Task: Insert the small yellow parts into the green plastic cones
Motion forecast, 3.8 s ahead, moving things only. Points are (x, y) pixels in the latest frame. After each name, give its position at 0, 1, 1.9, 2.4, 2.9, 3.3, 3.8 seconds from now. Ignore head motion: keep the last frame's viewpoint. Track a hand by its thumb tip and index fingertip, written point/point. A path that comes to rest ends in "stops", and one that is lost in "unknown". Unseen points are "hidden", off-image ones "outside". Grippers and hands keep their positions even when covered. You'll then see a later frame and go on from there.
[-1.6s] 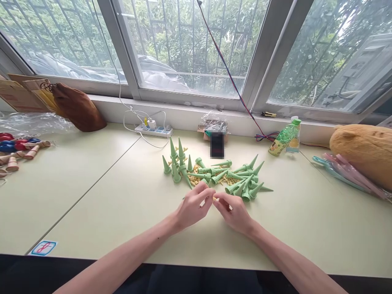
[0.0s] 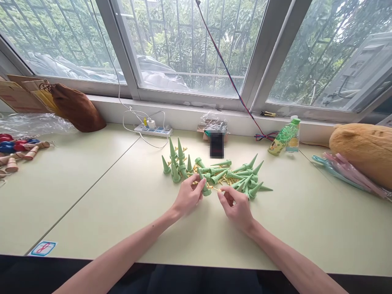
left hand: (208, 179)/(203, 187) (211, 186)/(207, 192) (211, 188)/(206, 194) (211, 187)/(206, 194) (211, 188)/(206, 194) (211, 189)/(207, 194) (212, 186)/(207, 192)

